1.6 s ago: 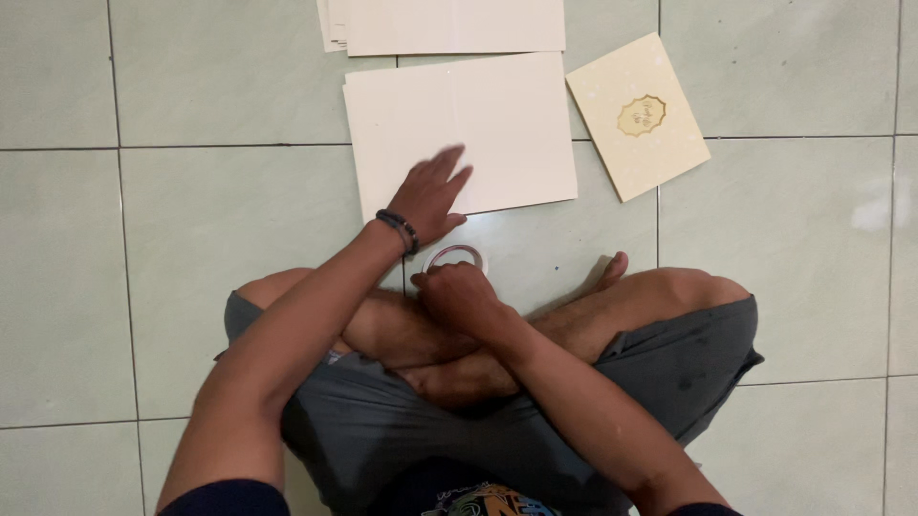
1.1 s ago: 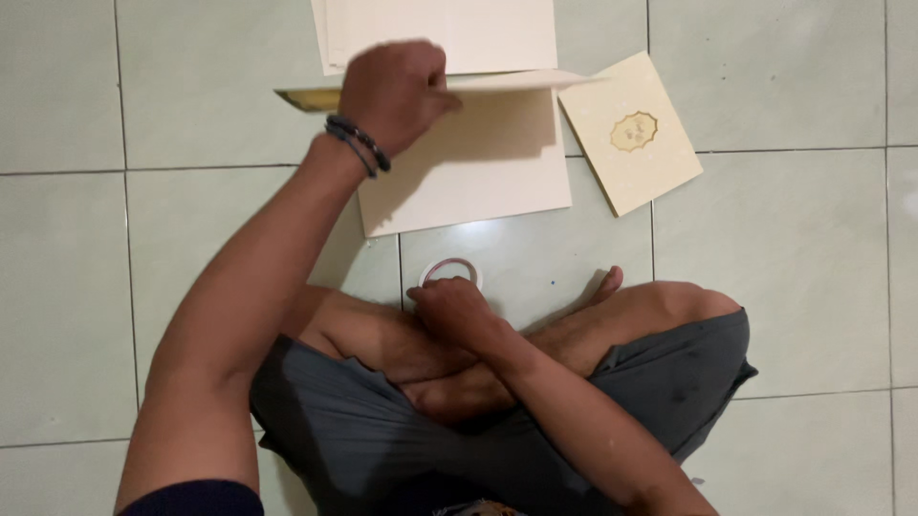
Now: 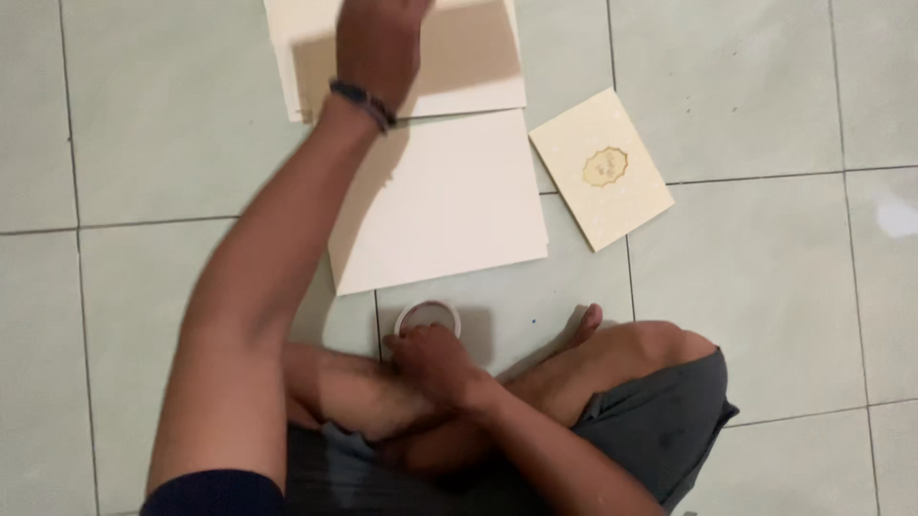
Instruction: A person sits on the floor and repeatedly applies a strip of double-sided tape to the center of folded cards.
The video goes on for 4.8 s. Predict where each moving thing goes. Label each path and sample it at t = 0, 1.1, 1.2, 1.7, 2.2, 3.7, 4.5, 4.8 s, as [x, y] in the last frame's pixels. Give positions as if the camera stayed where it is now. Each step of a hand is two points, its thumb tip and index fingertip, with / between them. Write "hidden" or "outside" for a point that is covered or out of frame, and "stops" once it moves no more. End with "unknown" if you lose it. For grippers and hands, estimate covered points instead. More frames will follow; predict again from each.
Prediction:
roll of double-sided tape: [427, 327] [467, 284] [481, 280] [482, 267] [464, 276] [463, 276] [464, 279] [461, 283]
unfolded cream card: [423, 9] [391, 96] stops
left hand: [405, 42]/[433, 17] [355, 198]/[326, 185] [358, 198]/[330, 185] [450, 246]/[453, 229] [435, 240]/[437, 237] [434, 247]/[440, 238] [450, 269]/[450, 224] [450, 265]/[450, 220]
right hand: [403, 358]/[400, 354] [471, 307]/[467, 258] [480, 308]/[480, 261] [474, 304]/[467, 265] [466, 303]/[458, 266] [456, 306]/[448, 269] stops

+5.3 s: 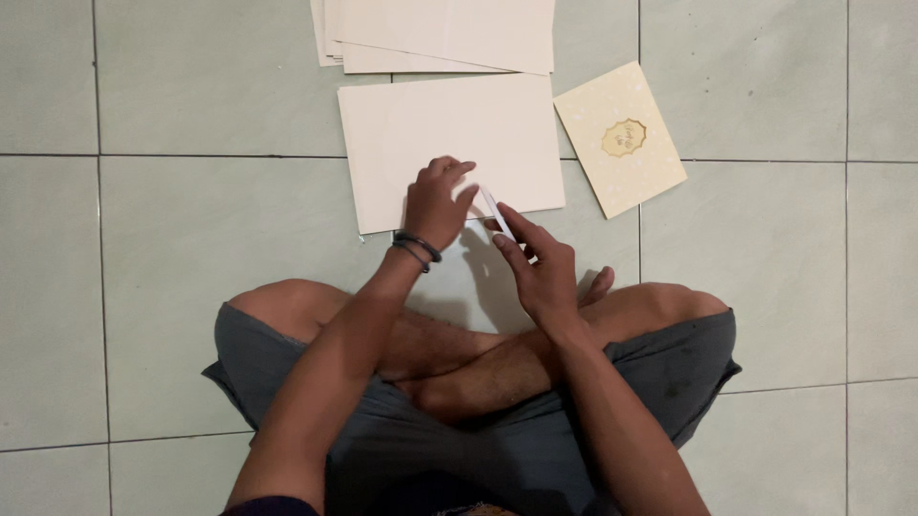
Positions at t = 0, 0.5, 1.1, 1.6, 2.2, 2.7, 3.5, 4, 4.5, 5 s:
roll of double-sided tape: [496, 216] [501, 217] [516, 235] [504, 253] stops
left hand: [478, 190]/[477, 167] [483, 190]/[484, 184] [449, 121]/[448, 119] [440, 83]/[443, 86] [440, 84]/[443, 87] [438, 84]/[445, 89] [458, 154]/[443, 89] [458, 163]/[454, 144] [465, 206]/[454, 133] [469, 210]/[460, 155]
right hand: [496, 238]/[499, 203] [498, 239]/[503, 203] [491, 236]/[489, 212] [484, 259]/[474, 231] [480, 257]/[472, 233] [480, 259]/[472, 237] [473, 264]/[470, 237] [475, 269]/[471, 239] [475, 264]/[470, 231] [472, 259]/[464, 241]

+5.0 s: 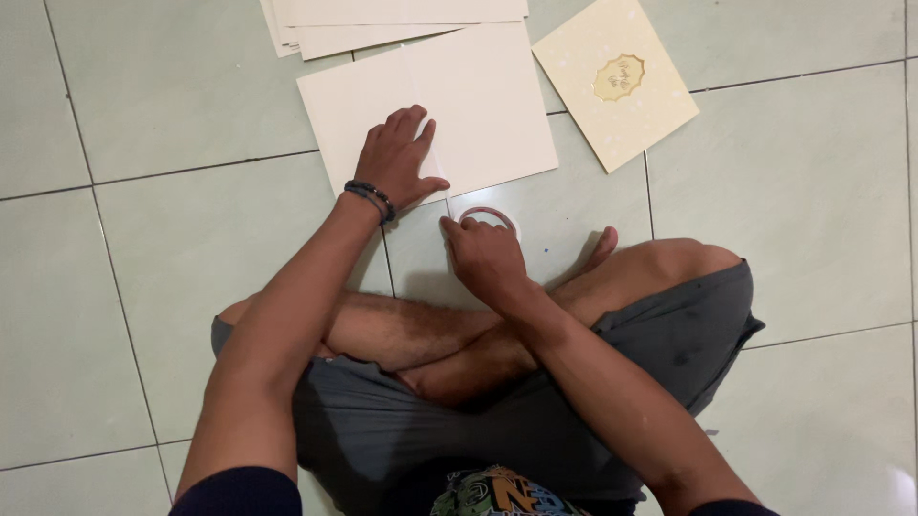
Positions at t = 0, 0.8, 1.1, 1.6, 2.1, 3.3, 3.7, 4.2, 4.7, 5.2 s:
roll of double-sided tape: [486, 232] [434, 262] [444, 268] [445, 268] [447, 265] [450, 268] [452, 267] [449, 268] [448, 268] [457, 256]
unfolded cream card: [429, 122] [429, 122] [429, 129] [429, 128] [431, 129] hidden outside outside stops
left hand: [449, 187]/[432, 130] [450, 194]/[430, 129] [454, 210]/[435, 149] [424, 149]/[417, 106] [426, 130]/[394, 75] unknown
right hand: [454, 240]/[446, 222] [408, 281]/[405, 273] [414, 281]/[400, 272] [416, 285]/[404, 275] [424, 289]/[415, 283] [434, 293]/[427, 294] [431, 292]/[427, 293] [428, 297]/[421, 289] [427, 297]/[423, 291] [438, 253]/[420, 232]

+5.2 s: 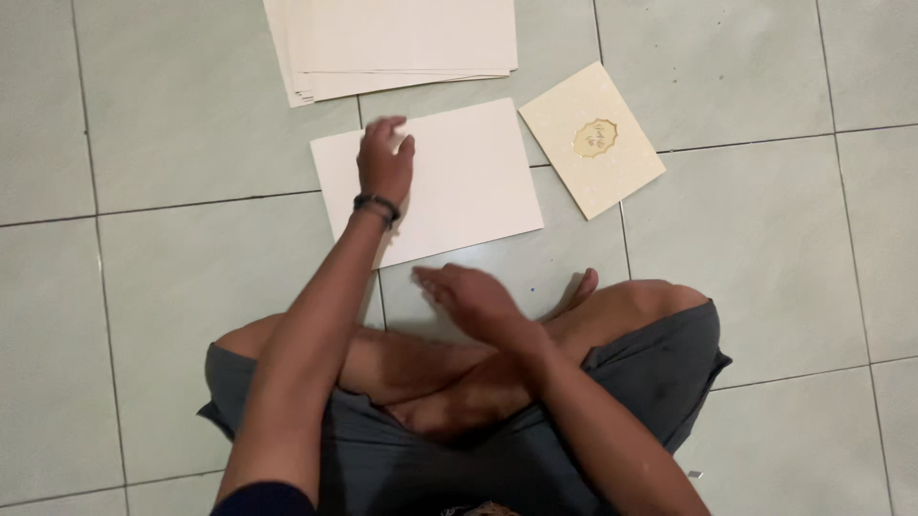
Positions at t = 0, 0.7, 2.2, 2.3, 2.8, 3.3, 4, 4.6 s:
roll of double-sided tape: [452, 291] [458, 221] [460, 223] [460, 223] [458, 227] [473, 256] [481, 269] [483, 270]
left hand: [412, 140]/[407, 121] [438, 192]/[445, 186] [429, 202]/[430, 192] [432, 202]/[434, 193] [431, 207]/[429, 199] [413, 158]/[412, 158] [403, 124]/[411, 127] [406, 125]/[413, 128]
right hand: [435, 288]/[418, 267] [455, 252]/[455, 217] [454, 253]/[450, 229] [455, 255]/[449, 230] [455, 253]/[449, 230] [452, 256]/[449, 233] [460, 272]/[445, 251] [463, 276]/[449, 253]

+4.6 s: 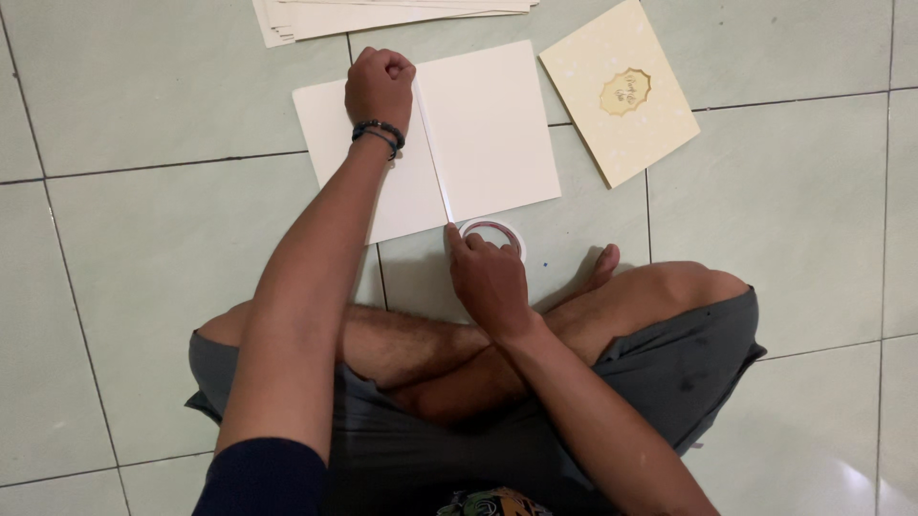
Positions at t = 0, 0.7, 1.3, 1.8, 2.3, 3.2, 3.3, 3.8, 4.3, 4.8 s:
roll of double-sided tape: [492, 247] [490, 243] [489, 243] [489, 244] [482, 245] [485, 257] [484, 258] [460, 251] [466, 269] [460, 274]
unfolded cream card: [429, 140] [429, 140] [429, 140] [429, 140] [429, 140] [429, 140] [429, 140] [429, 140] [428, 138] [410, 111]
left hand: [402, 72]/[410, 76] [423, 106]/[407, 87] [434, 154]/[410, 75] [433, 152]/[423, 130] [437, 193]/[418, 124] [450, 214]/[429, 150] [449, 215]/[429, 151] [447, 213]/[427, 148] [446, 224]/[432, 160] [377, 120]/[381, 123]
right hand: [469, 253]/[454, 227] [472, 255]/[452, 229] [465, 253]/[452, 228] [456, 258]/[452, 226] [455, 260]/[444, 231] [453, 258]/[444, 238] [452, 254]/[443, 237] [427, 276]/[409, 257] [446, 299]/[428, 288] [439, 299]/[421, 276]

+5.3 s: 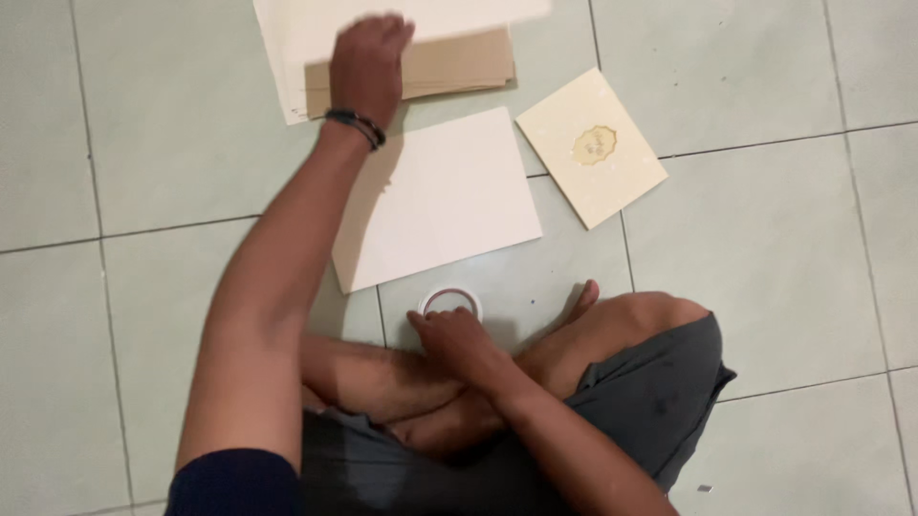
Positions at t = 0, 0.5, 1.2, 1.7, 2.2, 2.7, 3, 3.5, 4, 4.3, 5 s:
roll of double-sided tape: [450, 312] [449, 299] [425, 246] [401, 245] [410, 252] [410, 259] [413, 249] [434, 250] [441, 254] [441, 254] [482, 284]
unfolded cream card: [409, 20] [397, 73] stops
left hand: [398, 45]/[413, 23] [404, 143]/[402, 125] [427, 255]/[428, 251] [440, 264]/[426, 259] [448, 276]/[436, 268] [446, 283]/[434, 276] [428, 259]/[421, 262] [426, 243]/[431, 250] [408, 234]/[412, 225] [414, 239]/[414, 226] [404, 175]/[402, 178]
right hand: [431, 334]/[419, 323] [430, 325]/[415, 284] [428, 296]/[447, 230] [470, 246]/[467, 224] [445, 255]/[453, 245] [493, 230]/[490, 232] [457, 264]/[473, 276] [420, 284]/[427, 263] [436, 277]/[432, 262] [433, 279]/[429, 266] [452, 295]/[448, 270]

